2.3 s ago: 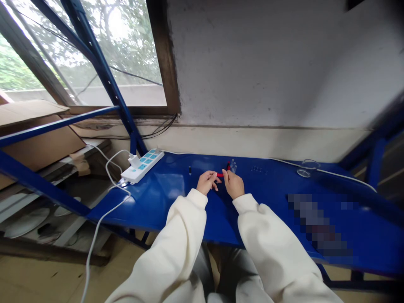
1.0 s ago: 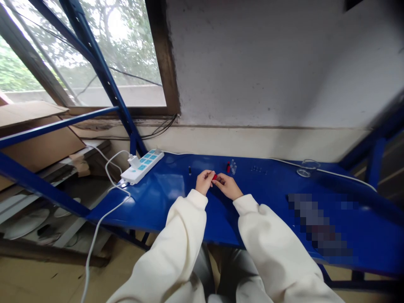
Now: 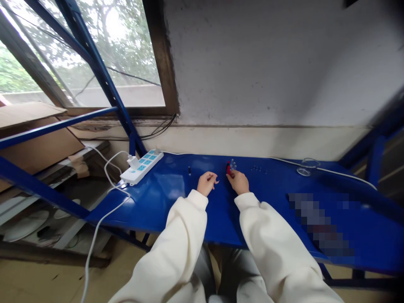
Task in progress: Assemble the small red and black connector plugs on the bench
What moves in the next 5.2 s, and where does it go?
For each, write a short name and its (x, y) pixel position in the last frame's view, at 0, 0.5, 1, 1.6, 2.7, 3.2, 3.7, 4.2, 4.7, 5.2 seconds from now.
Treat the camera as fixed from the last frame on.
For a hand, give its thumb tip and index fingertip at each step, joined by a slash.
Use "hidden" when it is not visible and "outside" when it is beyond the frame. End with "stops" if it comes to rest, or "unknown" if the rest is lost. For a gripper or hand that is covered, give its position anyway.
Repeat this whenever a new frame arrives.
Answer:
small black connector plug: (189, 170) (189, 170) (189, 170) (196, 169) (217, 174) (214, 174) (216, 175) (215, 175) (213, 175) (218, 173)
left hand: (216, 176)/(217, 177) (214, 173)/(214, 174) (195, 169)/(179, 166) (201, 167)/(197, 166) (217, 173)/(215, 172) (211, 169)/(212, 172) (213, 170)/(213, 172) (212, 169)/(212, 178) (210, 168)/(210, 178) (216, 171)/(216, 171)
right hand: (228, 175)/(230, 177) (229, 176)/(230, 176) (234, 175)/(235, 178) (233, 175)/(235, 176) (222, 173)/(223, 179) (221, 174)/(220, 178) (221, 174)/(221, 181) (220, 174)/(220, 181) (219, 175)/(218, 179) (224, 172)/(223, 180)

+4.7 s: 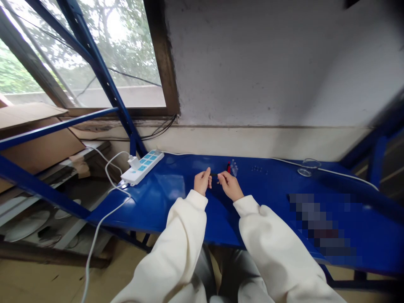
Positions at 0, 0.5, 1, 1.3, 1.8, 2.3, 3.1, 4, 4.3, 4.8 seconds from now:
small black connector plug: (214, 175) (219, 173) (217, 175) (214, 175) (212, 174) (216, 174) (224, 176) (227, 176) (227, 175) (223, 172)
left hand: (210, 169)/(211, 178) (216, 172)/(217, 171) (213, 170)/(215, 178) (210, 169)/(210, 181) (207, 168)/(208, 178) (216, 172)/(214, 171) (227, 178)/(224, 179) (230, 181)/(228, 172) (226, 179)/(228, 175) (223, 172)/(222, 171)
right hand: (220, 176)/(218, 179) (224, 173)/(224, 181) (222, 174)/(222, 182) (221, 175)/(220, 182) (219, 176)/(217, 175) (219, 177)/(217, 175) (236, 180)/(236, 180) (234, 181)/(236, 180) (235, 180)/(236, 180) (232, 181)/(233, 182)

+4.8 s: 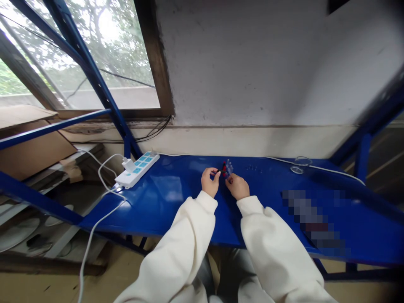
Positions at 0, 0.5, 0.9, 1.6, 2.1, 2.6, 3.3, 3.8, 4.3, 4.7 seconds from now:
small black connector plug: (218, 172) (219, 171) (223, 174) (220, 173) (211, 172) (188, 172) stops
left hand: (219, 172)/(217, 171) (220, 173)/(220, 171) (225, 176)/(225, 173) (222, 174)/(221, 173) (215, 173)/(213, 175) (190, 175)/(188, 176) (190, 175)/(186, 174) (222, 179)/(224, 167) (221, 175)/(221, 175) (218, 173)/(217, 172)
right hand: (228, 180)/(229, 181) (228, 182)/(228, 182) (225, 178)/(227, 180) (223, 177)/(226, 180) (220, 175)/(219, 173) (228, 169)/(226, 167) (231, 177)/(235, 176) (230, 176)/(233, 175) (231, 176)/(233, 175) (227, 177)/(228, 178)

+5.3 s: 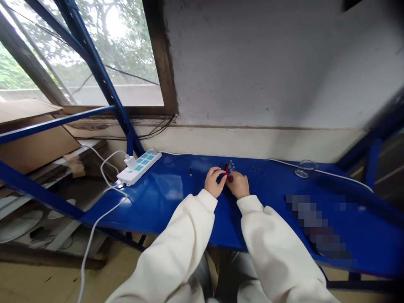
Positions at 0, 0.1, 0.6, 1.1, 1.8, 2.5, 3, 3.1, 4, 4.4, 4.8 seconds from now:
small red connector plug: (225, 173) (225, 174) (220, 175) (203, 171) (195, 172) stops
small red connector plug: hidden hidden (226, 170) (226, 170) (226, 170) (226, 170) (226, 170) (226, 170) (218, 173) stops
left hand: (225, 176)/(226, 172) (225, 176)/(225, 173) (222, 177)/(220, 178) (205, 173)/(203, 174) (198, 174)/(197, 176) (198, 175)/(196, 177) (220, 176)/(220, 170) (224, 178)/(227, 166) (215, 172)/(214, 172) (216, 174)/(214, 173) (213, 172)/(211, 172)
right hand: (227, 178)/(229, 179) (226, 177)/(228, 178) (223, 179)/(223, 181) (219, 181)/(218, 180) (220, 182)/(217, 183) (219, 182)/(217, 183) (230, 179)/(230, 177) (229, 179)/(230, 177) (227, 179)/(229, 173) (227, 179)/(229, 173) (223, 181)/(219, 180)

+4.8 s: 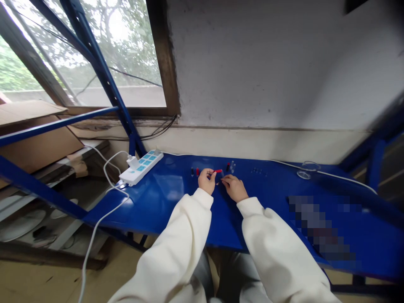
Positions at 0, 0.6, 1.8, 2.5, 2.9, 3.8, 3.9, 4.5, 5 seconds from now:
small red connector plug: (218, 172) (216, 171) (216, 171) (204, 172) stops
small black connector plug: (228, 168) (228, 168) (228, 168) (228, 168) (228, 168) (228, 168) (228, 168) (225, 169) (216, 172)
left hand: (214, 172)/(213, 172) (214, 171)/(213, 170) (218, 172)/(216, 172) (206, 175)/(204, 175) (204, 176)/(202, 176) (224, 177)/(226, 172) (225, 176)/(228, 166) (226, 170)/(226, 168) (219, 173)/(216, 172)
right hand: (224, 181)/(221, 180) (226, 181)/(221, 181) (224, 179)/(216, 177) (222, 181)/(216, 182) (223, 180)/(219, 182) (228, 179)/(230, 173) stops

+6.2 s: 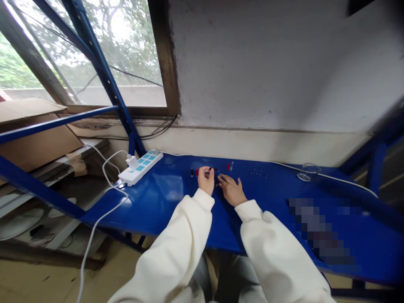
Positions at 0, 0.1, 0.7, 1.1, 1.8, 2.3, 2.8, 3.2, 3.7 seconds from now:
left hand: (212, 169)/(209, 169) (211, 169)/(209, 169) (213, 168)/(211, 167) (218, 171)/(215, 168) (218, 171)/(216, 170) (218, 173)/(216, 176) (214, 177)/(212, 179) (210, 177)/(209, 178) (210, 176)/(209, 177)
right hand: (221, 184)/(217, 177) (221, 184)/(217, 177) (221, 184)/(216, 177) (221, 183)/(215, 174) (221, 180)/(215, 174) (222, 181)/(216, 184) stops

